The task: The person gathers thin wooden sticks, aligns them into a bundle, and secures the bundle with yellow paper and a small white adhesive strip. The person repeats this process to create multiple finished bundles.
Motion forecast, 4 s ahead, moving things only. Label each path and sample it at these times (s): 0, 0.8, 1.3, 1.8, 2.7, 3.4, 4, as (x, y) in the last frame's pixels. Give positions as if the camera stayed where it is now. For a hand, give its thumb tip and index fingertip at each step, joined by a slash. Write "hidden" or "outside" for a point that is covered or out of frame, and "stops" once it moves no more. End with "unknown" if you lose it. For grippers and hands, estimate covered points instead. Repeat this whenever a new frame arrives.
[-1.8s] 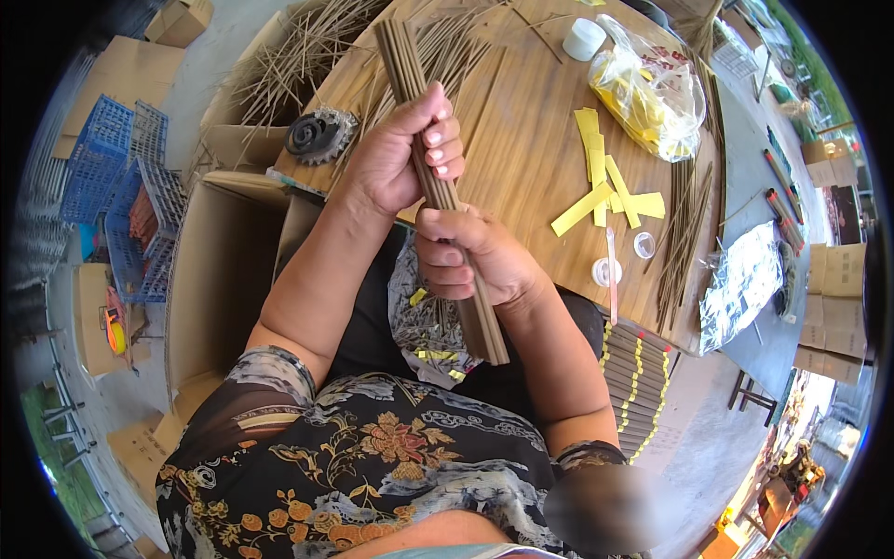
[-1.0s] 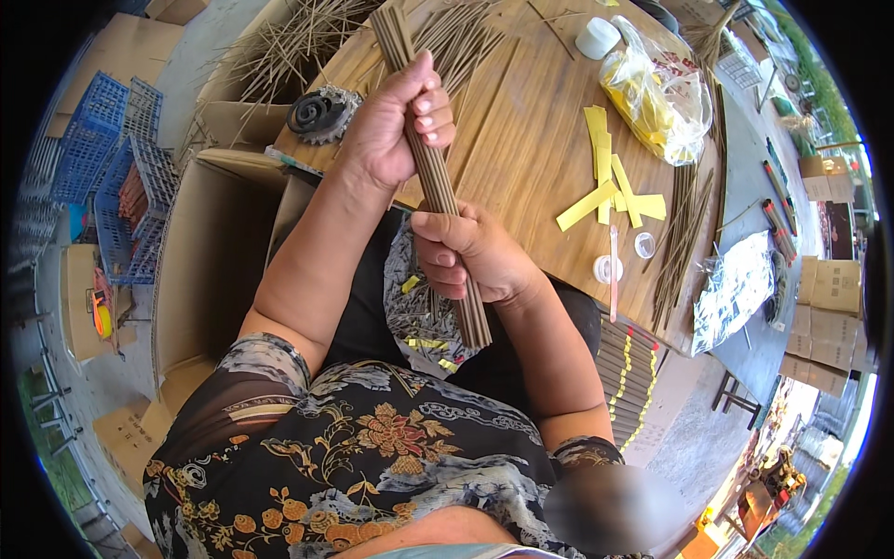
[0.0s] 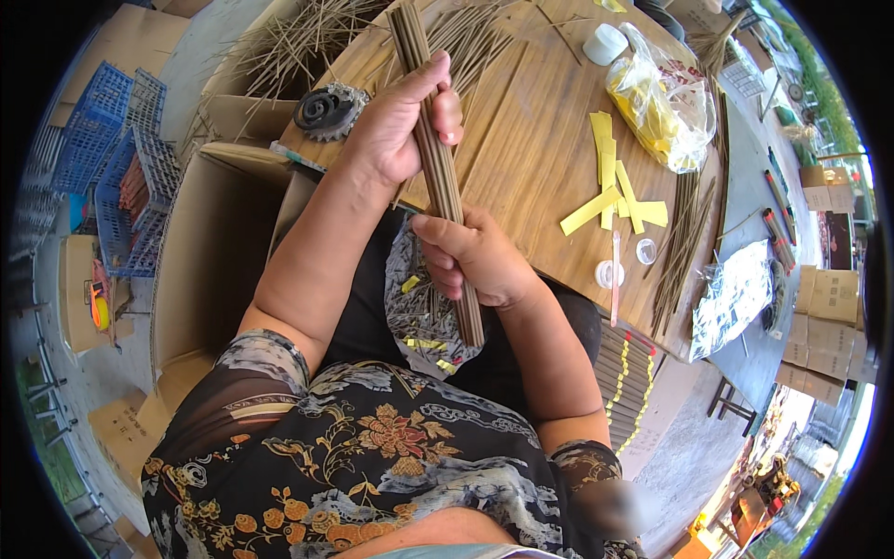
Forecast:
bundle of thin wooden sticks: (439, 170) (351, 146) (353, 141) (376, 143) (372, 141) (369, 155) (340, 135)
single thin wooden stick: (497, 112) (497, 112) (502, 111) (421, 116) hidden hidden hidden
single thin wooden stick: hidden (452, 124) (452, 124) (452, 124) (452, 124) (452, 124) (468, 114)
left hand: (439, 52)/(443, 81) (313, 48)/(322, 83) (324, 47)/(332, 85) (353, 50)/(365, 82) (356, 48)/(362, 86) (361, 56)/(367, 92) (300, 44)/(312, 77)
right hand: (420, 224)/(439, 241) (411, 292)/(424, 294) (494, 132)/(517, 140) (444, 176)/(457, 160) (396, 209)/(424, 158) (370, 237)/(386, 236) (470, 135)/(494, 140)

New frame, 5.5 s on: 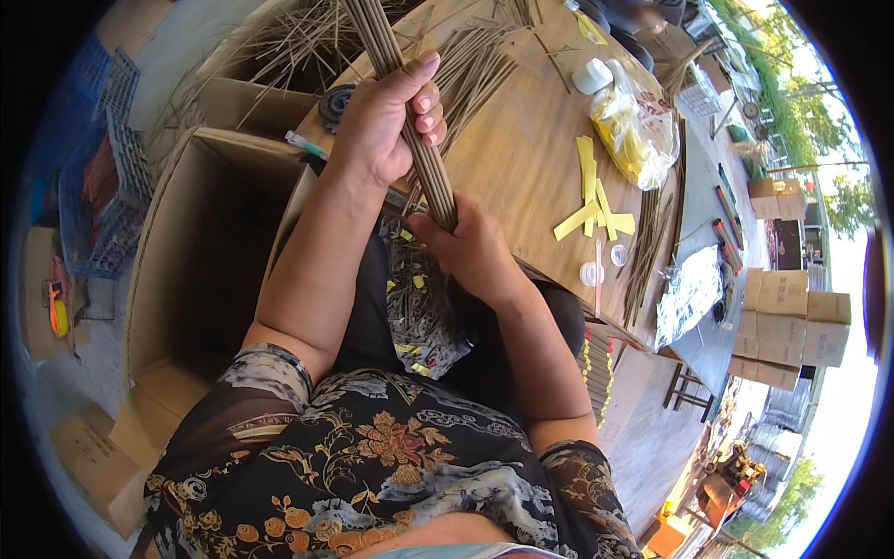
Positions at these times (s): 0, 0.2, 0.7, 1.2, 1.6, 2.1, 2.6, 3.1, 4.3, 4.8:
bundle of thin wooden sticks: (416, 137) (508, 112) (564, 143) (499, 147) (488, 155) (484, 151) (474, 148) (483, 144) (456, 181) (388, 305)
left hand: (428, 53)/(418, 89) (589, 112)/(554, 125) (608, 181)/(581, 167) (539, 70)/(520, 94) (508, 55)/(495, 80) (512, 80)/(496, 104) (495, 66)/(481, 91) (512, 82)/(493, 102) (499, 121)/(479, 160) (269, 97)/(275, 187)
right hand: (415, 225)/(436, 220) (448, 194)/(461, 176) (496, 170)/(506, 144) (460, 206)/(465, 214) (464, 213)/(478, 229) (461, 206)/(472, 219) (457, 216)/(468, 223) (460, 208)/(474, 224) (452, 284)/(463, 291) (454, 367)/(486, 366)

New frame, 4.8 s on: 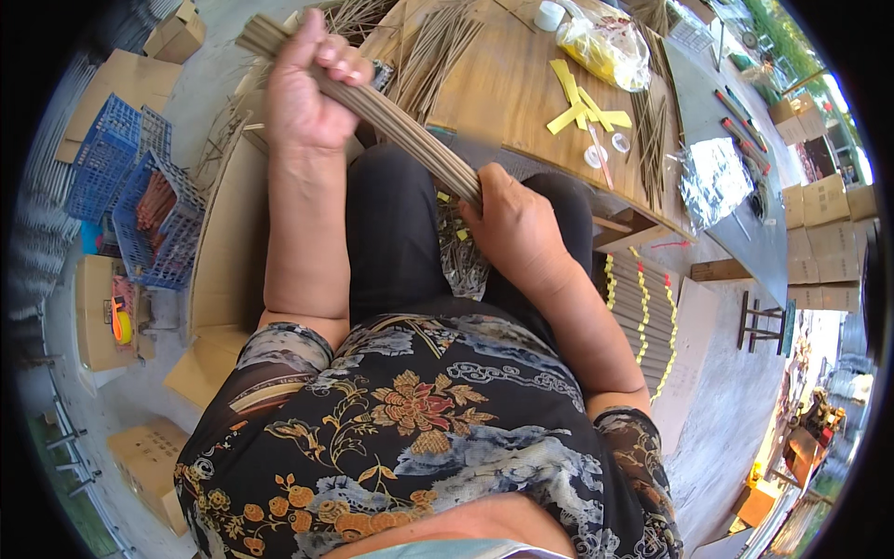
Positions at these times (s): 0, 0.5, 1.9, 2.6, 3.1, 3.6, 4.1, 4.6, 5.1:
bundle of thin wooden sticks: (380, 115) (296, 157) (339, 118) (329, 127) (324, 120) (351, 106) (337, 119) (328, 112) (325, 104)
thin wooden stick: hidden hidden hidden (437, 185) (499, 84) (477, 75) stops
left hand: (306, 14)/(311, 45) (190, 75)/(209, 91) (374, 92)/(385, 127) (301, 69)/(305, 97) (297, 71)/(304, 98) (351, 68)/(360, 93) (294, 41)/(304, 75) (336, 72)/(353, 112) (348, 74)/(364, 110)
right hand: (464, 210)/(488, 199) (389, 259)/(409, 248) (415, 207)/(436, 196) (481, 224)/(494, 215) (500, 109)/(511, 118) (380, 183)/(391, 193) (397, 209)/(422, 208) (401, 186)/(424, 162) (403, 184)/(427, 172)

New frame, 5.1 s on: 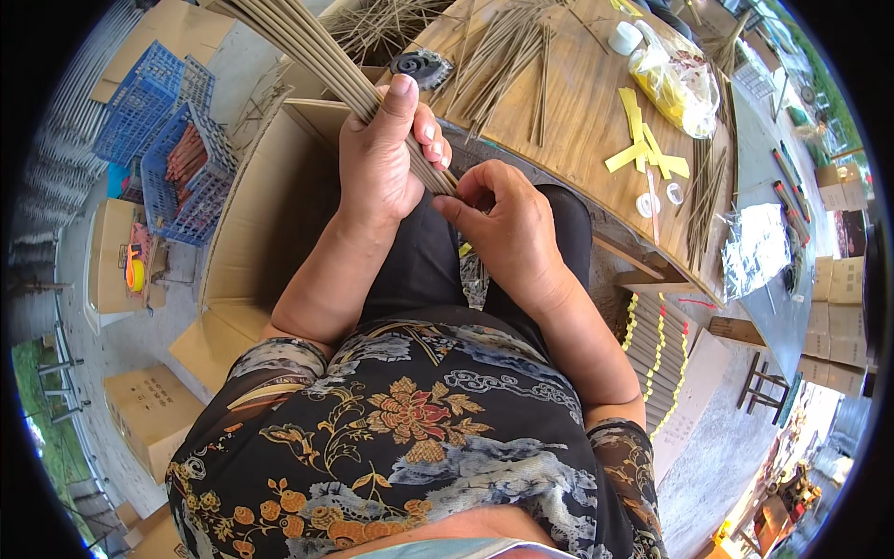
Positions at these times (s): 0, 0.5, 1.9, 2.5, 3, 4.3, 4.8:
bundle of thin wooden sticks: (370, 106) (365, 107) (432, 114) (505, 115) (494, 120) (465, 159) (450, 131)
left hand: (401, 78)/(414, 123) (360, 54)/(379, 94) (441, 25)/(426, 57) (543, 33)/(522, 57) (529, 31)/(509, 61) (466, 64)/(471, 106) (482, 100)/(485, 135)
right hand: (445, 209)/(473, 200) (465, 219)/(485, 212) (571, 336)/(567, 335) (527, 306)/(532, 296) (527, 312)/(528, 306) (466, 263)/(484, 273) (465, 232)/(489, 234)

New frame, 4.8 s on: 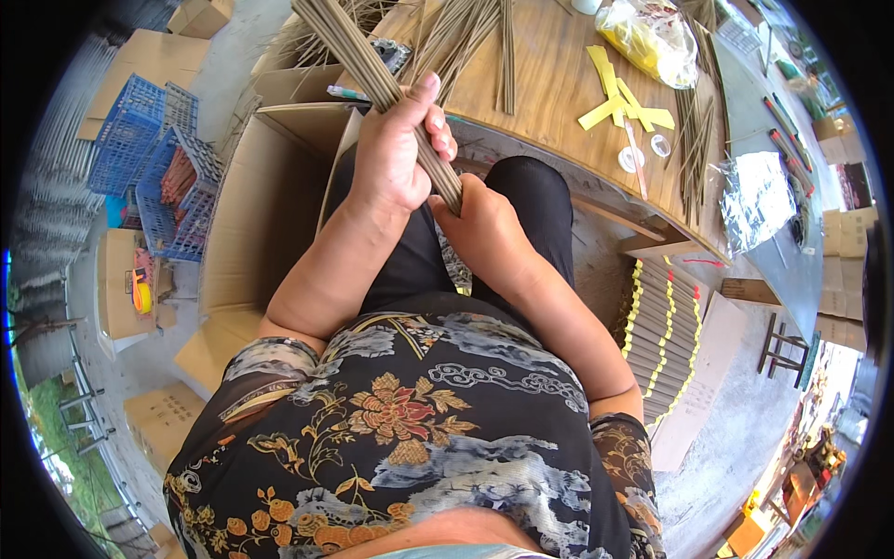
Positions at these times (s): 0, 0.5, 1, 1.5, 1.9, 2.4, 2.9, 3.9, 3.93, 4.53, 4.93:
bundle of thin wooden sticks: (395, 109) (339, 115) (346, 104) (344, 103) (345, 103) (343, 102) (339, 103) (350, 117) (350, 118) (346, 117) (343, 122)
single thin wooden stick: hidden hidden hidden (523, 55) (520, 54) (525, 61) (526, 62) (343, 82) (343, 82) hidden hidden
left hand: (418, 73)/(427, 106) (287, 59)/(301, 89) (326, 61)/(335, 92) (328, 62)/(337, 91) (329, 63)/(340, 89) (327, 63)/(339, 88) (320, 58)/(333, 84) (325, 59)/(347, 88) stops
right hand: (429, 209)/(456, 207) (463, 213)/(481, 215) (508, 84)/(524, 89) (520, 79)/(538, 87) (522, 79)/(534, 84) (524, 76)/(538, 78) (521, 77)/(540, 82) (425, 160)/(419, 135) (425, 161)/(419, 135) (418, 186)/(399, 149) (427, 188)/(395, 158)

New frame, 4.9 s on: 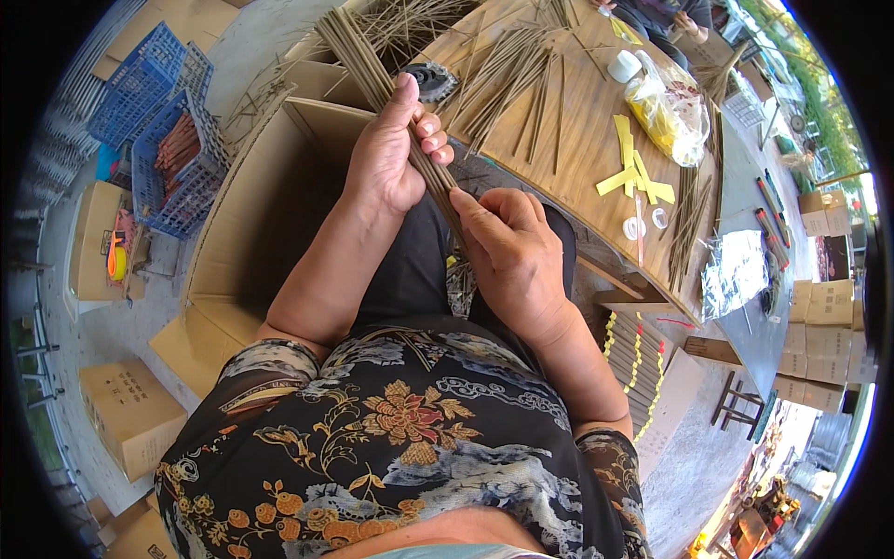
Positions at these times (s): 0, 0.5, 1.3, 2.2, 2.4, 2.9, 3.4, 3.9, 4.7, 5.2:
bundle of thin wooden sticks: (413, 147) (429, 156) (458, 120) (637, 93) (631, 82) (632, 78) (602, 119) (620, 86) (636, 91) (612, 96)
left hand: (404, 76)/(415, 113) (459, 120)/(449, 126) (467, 23)/(466, 59) (707, 94)/(693, 88) (721, 73)/(702, 68) (713, 22)/(685, 39) outside/(635, 9) (690, 53)/(664, 60) (688, 91)/(666, 94) (652, 7)/(633, 30)
right hand: (477, 232)/(460, 198) (423, 242)/(443, 230) (466, 215)/(491, 216) (581, 123)/(585, 122) (580, 117)/(584, 121) (577, 119)/(577, 126) (557, 155)/(554, 158) (580, 141)/(584, 143) (589, 117)/(593, 118) (569, 151)/(572, 171)

